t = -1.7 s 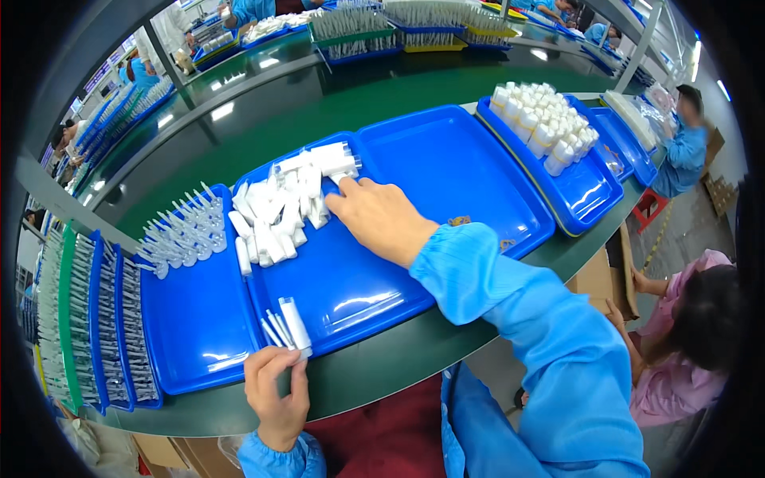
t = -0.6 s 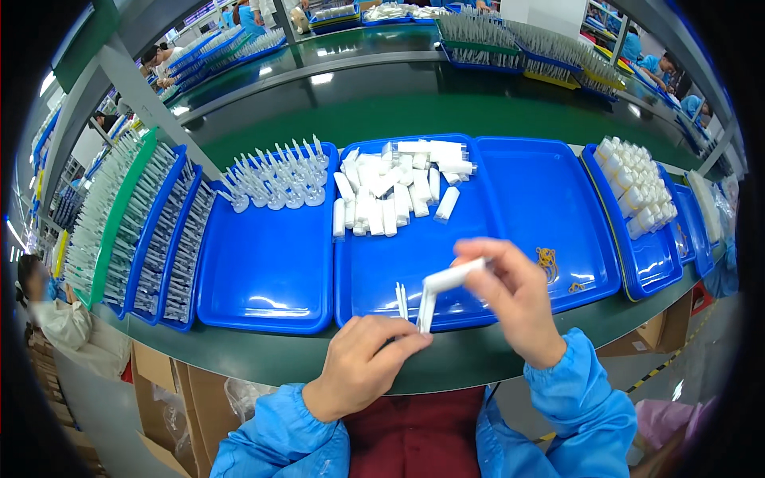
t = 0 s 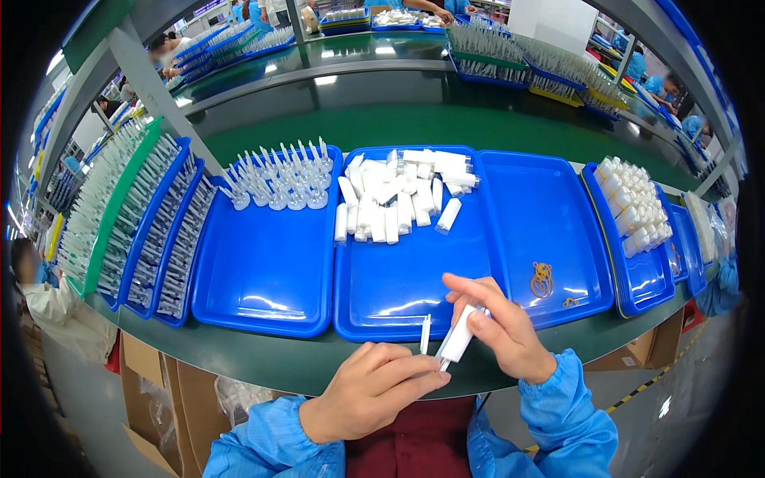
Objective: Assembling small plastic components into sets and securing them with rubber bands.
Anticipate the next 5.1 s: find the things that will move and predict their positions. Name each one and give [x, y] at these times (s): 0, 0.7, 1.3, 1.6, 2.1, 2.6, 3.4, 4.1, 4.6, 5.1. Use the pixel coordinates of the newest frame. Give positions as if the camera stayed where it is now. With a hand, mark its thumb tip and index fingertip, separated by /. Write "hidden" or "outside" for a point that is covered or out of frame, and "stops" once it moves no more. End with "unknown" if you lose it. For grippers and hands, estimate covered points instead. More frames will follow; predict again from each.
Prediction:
clear pronged plastic base: [436, 361] [383, 333] [417, 364] [419, 360] [399, 355] [397, 339] [417, 357] [428, 390] [400, 358] [401, 357]
white plastic tube: [459, 333] [389, 313] hidden hidden hidden hidden hidden hidden hidden hidden
white plastic tube: [448, 215] [448, 243] [430, 300] [442, 312] [405, 323] [403, 313] hidden hidden hidden hidden
white plastic tube: hidden hidden [425, 205] [425, 205] [425, 205] [449, 269] [421, 325] hidden hidden hidden
left hand: [415, 384]/[438, 375] [391, 354]/[401, 340] [403, 392]/[422, 370] [406, 388]/[424, 366] [391, 367]/[392, 351] [391, 357]/[403, 341] [401, 384]/[425, 364] [454, 373]/[453, 348] [448, 369]/[427, 354] [448, 356]/[432, 346]
right hand: [472, 316]/[453, 276] [464, 243]/[447, 227] [440, 284]/[430, 259] [450, 305]/[446, 268] [426, 295]/[417, 265] [457, 263]/[450, 254] [421, 336]/[419, 288] [421, 392]/[428, 325] [548, 287]/[553, 269] [567, 273]/[572, 269]

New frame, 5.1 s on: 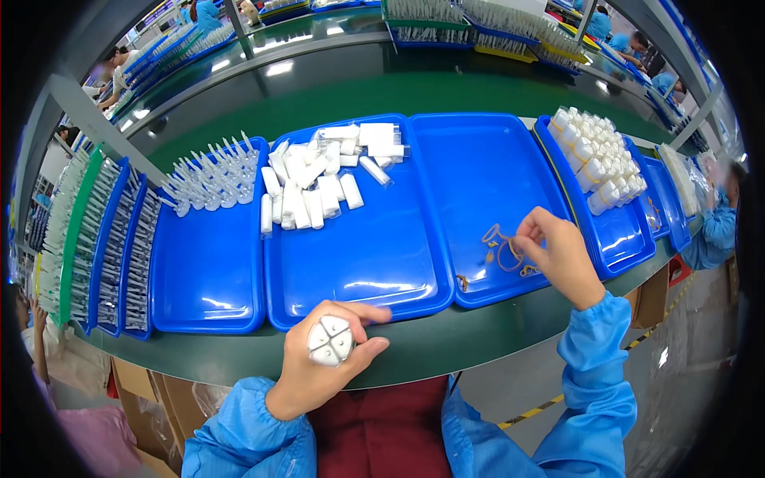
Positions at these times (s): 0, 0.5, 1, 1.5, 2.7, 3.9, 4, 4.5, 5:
clear pronged plastic base: [330, 349] [362, 303] [296, 316] [346, 357] [328, 327] [594, 227] [625, 230] [585, 206] hidden
orange rubber band: [510, 253] [408, 308] [357, 289] [375, 299] [362, 324] [606, 222] [636, 225] [594, 199] hidden
left hand: [382, 344]/[361, 335] [412, 302]/[388, 298] [348, 335]/[330, 313] [401, 349]/[353, 271] [332, 346]/[341, 230] [213, 265]/[219, 240] [197, 263]/[203, 242] [208, 267]/[216, 245] [219, 280]/[224, 260]
right hand: [521, 239]/[526, 235] [428, 297]/[433, 263] [410, 338]/[397, 283] [372, 331]/[388, 221] [370, 342]/[373, 305] [606, 219]/[623, 202] [632, 220]/[647, 208] [592, 200]/[608, 188] [600, 203]/[607, 179]

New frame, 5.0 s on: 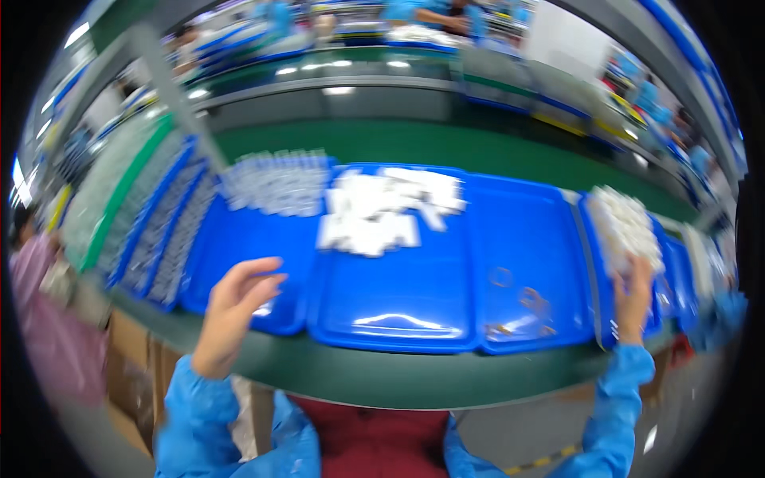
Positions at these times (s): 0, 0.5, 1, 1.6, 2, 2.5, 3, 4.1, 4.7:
clear pronged plastic base: hidden hidden hidden [338, 346] [367, 380] [365, 384] [343, 341] [366, 371] [353, 345]
white plastic tube: [409, 231] [409, 231] [426, 258] [402, 310] [418, 316] [387, 361] [352, 310] hidden hidden
white plastic tube: [432, 217] [432, 217] [432, 217] [432, 217] [432, 217] [432, 217] [429, 248] [388, 341] [363, 318]
white plastic tube: hidden hidden hidden hidden hidden hidden hidden [375, 225] [406, 232]
left hand: [268, 281]/[274, 263] [298, 204]/[303, 196] [304, 218]/[307, 205] [334, 356]/[328, 333] [367, 389]/[364, 371] [362, 386]/[366, 378] [346, 351]/[341, 337] [360, 381]/[364, 369] [352, 354]/[356, 342]
right hand: [621, 275]/[631, 254] [421, 222]/[426, 210] [429, 266]/[430, 243] [414, 298]/[411, 273] [432, 306]/[425, 280] [397, 353]/[393, 322] [428, 280]/[426, 265] [393, 333]/[396, 301] [423, 234]/[425, 224]

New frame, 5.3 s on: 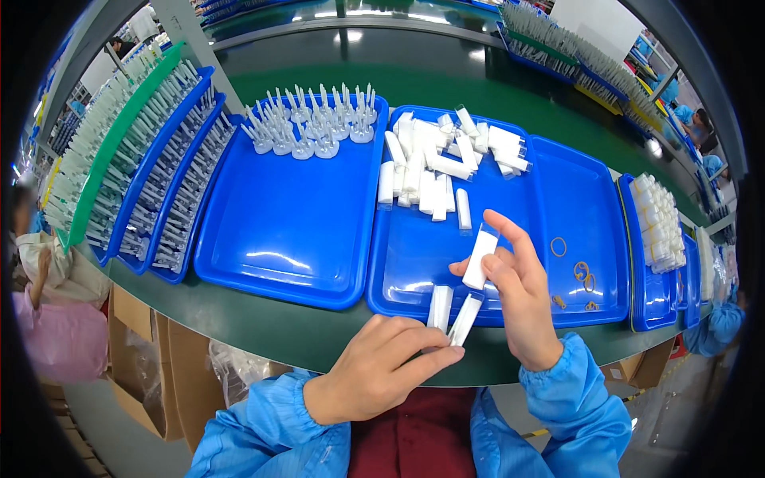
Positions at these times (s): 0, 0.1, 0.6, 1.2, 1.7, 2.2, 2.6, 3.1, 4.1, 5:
clear pronged plastic base: [447, 345] [448, 346] [436, 359] [436, 335] [446, 356] [451, 357] [455, 344] [454, 384] [453, 307] [397, 291]
white plastic tube: [480, 258] [476, 275] [470, 334] [450, 306] hidden hidden hidden hidden hidden hidden
white plastic tube: [463, 209] [463, 209] [463, 209] [481, 249] [481, 283] [485, 291] [482, 313] hidden hidden hidden
orange rubber band: [558, 246] [558, 246] [558, 246] [558, 246] [558, 246] [558, 246] [558, 246] [558, 246] [503, 296] [503, 281]
left hand: [426, 362]/[457, 350] [427, 364]/[459, 352] [430, 356]/[432, 340] [422, 352]/[447, 338] [426, 377]/[457, 363] [429, 377]/[458, 362] [445, 357]/[448, 317] [485, 364]/[486, 338] [500, 305]/[480, 297] [466, 286]/[450, 262]
right hand: [491, 260]/[483, 220] [486, 274]/[481, 230] [466, 336]/[477, 282] [478, 249]/[481, 222] [483, 275]/[480, 241] [489, 282]/[485, 248] [465, 330]/[479, 279] [452, 377]/[464, 314] [541, 289]/[538, 288] [637, 270]/[603, 244]

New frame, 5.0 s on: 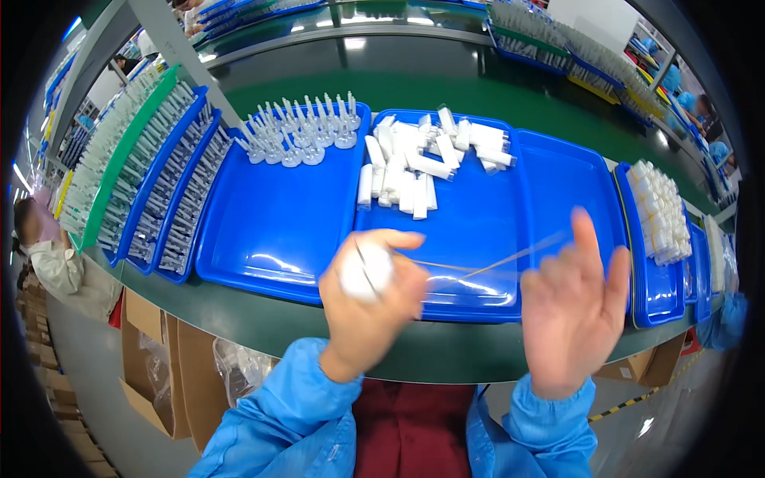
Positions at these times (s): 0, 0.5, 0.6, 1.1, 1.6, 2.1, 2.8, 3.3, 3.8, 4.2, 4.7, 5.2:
clear pronged plastic base: [365, 282] [449, 338] [446, 328] [461, 335] [669, 275] stops
orange rubber band: [469, 272] [456, 338] [461, 327] [482, 303] [678, 275] stops
clear pronged plastic base: hidden hidden hidden hidden hidden hidden hidden [312, 229] [421, 355] [425, 358] [388, 314] [432, 358]
white plastic tube: hidden hidden hidden hidden hidden hidden [439, 187] [478, 266] [474, 281] [482, 299] [402, 280] [454, 333]
white plastic tube: hidden hidden hidden hidden hidden hidden hidden [432, 228] [432, 228] [432, 228] [432, 228] [493, 284]
left hand: [433, 278]/[420, 255] [473, 329]/[468, 233] [467, 337]/[468, 231] [501, 354]/[473, 260] [429, 271]/[417, 224] [339, 230]/[336, 203] [320, 169]/[323, 161] [316, 240]/[316, 227] [419, 367]/[431, 345] [422, 366]/[431, 352] [385, 320]/[378, 311] [419, 371]/[436, 363]
right hand: [623, 259]/[577, 231] [454, 361]/[461, 302] [464, 353]/[477, 294] [480, 346]/[503, 308] [681, 269]/[692, 267] [619, 239]/[621, 223] [450, 203]/[442, 179] [481, 270]/[478, 256] [492, 259]/[474, 230] [495, 286]/[488, 243] [458, 235]/[441, 214] [509, 233]/[486, 271]

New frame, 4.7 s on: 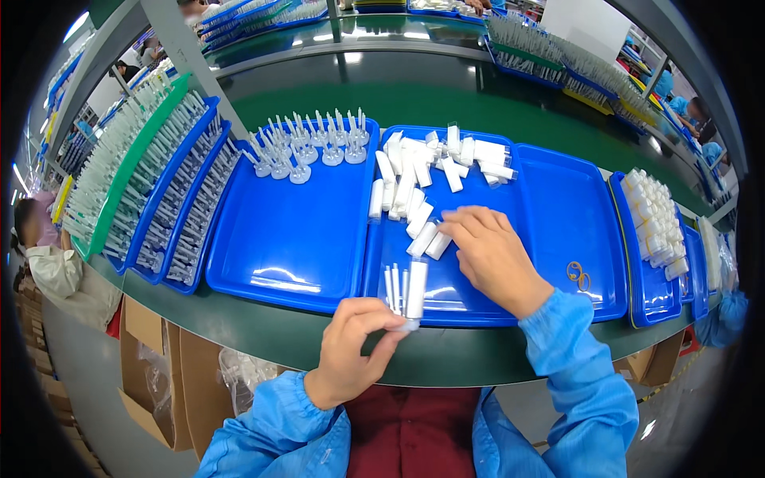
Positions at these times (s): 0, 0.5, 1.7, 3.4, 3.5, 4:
clear pronged plastic base: [403, 324] [448, 364] [398, 323] [410, 322] [409, 322] [426, 337]
white plastic tube: [416, 290] [467, 339] hidden hidden hidden hidden
white plastic tube: [439, 244] [502, 292] [411, 296] hidden hidden hidden
white plastic tube: [422, 239] [422, 239] [442, 248] [418, 296] [417, 295] [440, 309]
white plastic tube: [420, 220] [420, 220] [420, 220] [457, 237] [468, 240] [473, 261]
left hand: [399, 330]/[395, 320] [435, 377]/[452, 368] [395, 335]/[405, 325] [407, 341]/[418, 327] [407, 341]/[419, 326] [416, 358]/[438, 343]
right hand: [465, 247]/[450, 228] [515, 243]/[494, 280] [462, 255]/[456, 243] [472, 252]/[467, 239] [477, 254]/[474, 240] [470, 270]/[469, 242]

